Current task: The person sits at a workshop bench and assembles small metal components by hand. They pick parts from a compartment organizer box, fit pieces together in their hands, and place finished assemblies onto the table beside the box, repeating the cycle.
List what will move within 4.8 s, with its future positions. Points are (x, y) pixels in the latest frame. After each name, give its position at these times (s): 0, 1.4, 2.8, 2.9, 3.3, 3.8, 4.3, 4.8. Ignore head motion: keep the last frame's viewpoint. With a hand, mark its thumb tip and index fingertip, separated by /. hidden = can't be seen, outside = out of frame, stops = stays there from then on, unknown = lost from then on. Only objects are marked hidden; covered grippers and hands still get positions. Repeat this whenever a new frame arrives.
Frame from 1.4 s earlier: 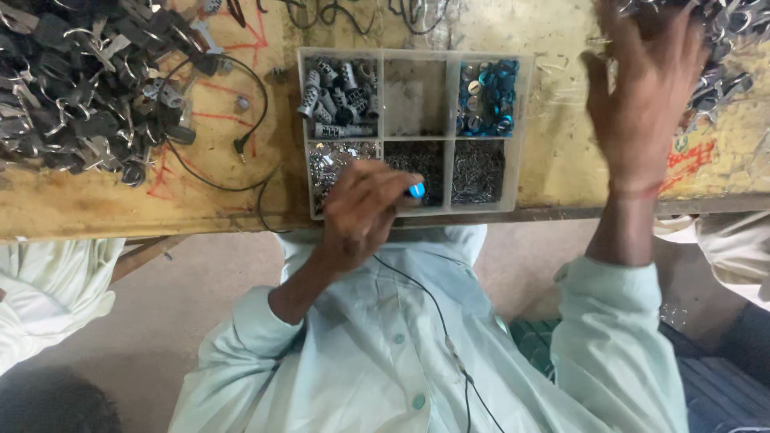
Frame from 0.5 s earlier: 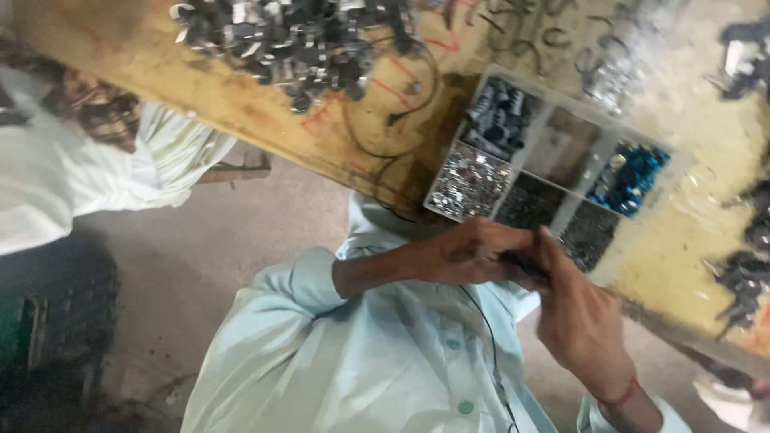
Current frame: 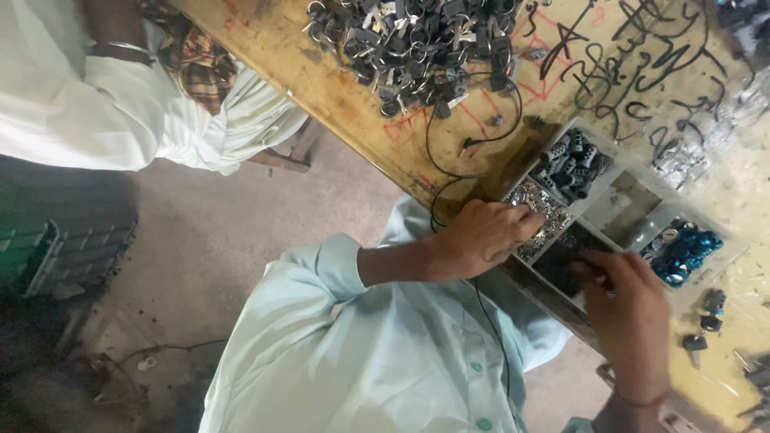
left hand: (515, 242)/(530, 224) (581, 282)/(591, 279) (590, 293)/(605, 288) (591, 292)/(607, 282) (592, 292)/(604, 284) (586, 297)/(601, 292) (583, 300)/(596, 297) (582, 298)/(599, 299)
right hand: (601, 278)/(607, 269) (599, 289)/(586, 280) (606, 288)/(600, 289) (605, 287)/(605, 286) (610, 295)/(601, 295) (603, 302)/(590, 303) (600, 306)/(597, 297) (601, 307)/(587, 296)

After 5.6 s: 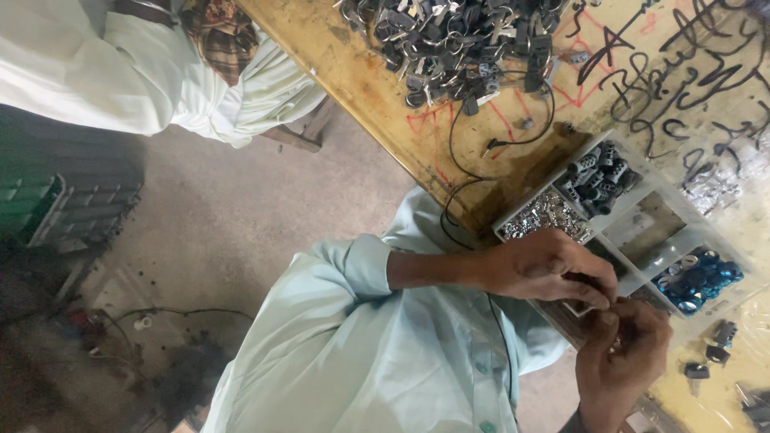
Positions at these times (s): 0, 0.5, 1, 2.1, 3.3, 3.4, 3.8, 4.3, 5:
grey slotted lock cylinder: hidden hidden hidden hidden (599, 197) (606, 216) (596, 312) (579, 301) (576, 308)
left hand: (598, 312)/(612, 302) (597, 304)/(603, 295) (598, 304)/(606, 291) (604, 318)/(612, 311) (562, 319)/(569, 319) (567, 308)/(572, 308) (584, 307)/(573, 305) (569, 305)/(561, 297) (569, 307)/(561, 302)
right hand: (613, 314)/(628, 309) (617, 314)/(622, 311) (645, 322)/(651, 323) (614, 320)/(623, 320) (591, 217)/(612, 202) (597, 235)/(617, 224) (601, 319)/(611, 301) (598, 323)/(594, 296) (594, 325)/(599, 308)

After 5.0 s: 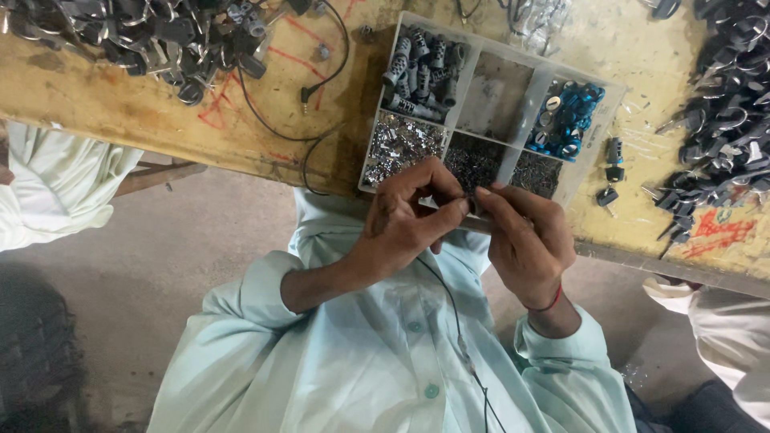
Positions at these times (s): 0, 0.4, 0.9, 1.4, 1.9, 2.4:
black-headed keys on a ring: (610, 186) (610, 186) (610, 186) (610, 186) (599, 178) (536, 196)
grey slotted lock cylinder: (472, 201) (458, 204) (488, 210) (496, 195) (474, 181) (487, 212)
blue metal cap: hidden (555, 139) (507, 218) (496, 201) (484, 181) (497, 212)
left hand: (464, 204)/(456, 203) (465, 215)/(467, 199) (470, 223)/(480, 215) (490, 217)/(508, 187) (476, 193)/(485, 169) (463, 217)/(487, 196)
right hand: (497, 204)/(488, 191) (531, 160)/(532, 147) (521, 218)/(511, 207) (509, 192)/(506, 172) (595, 193)/(614, 182) (532, 207)/(571, 206)

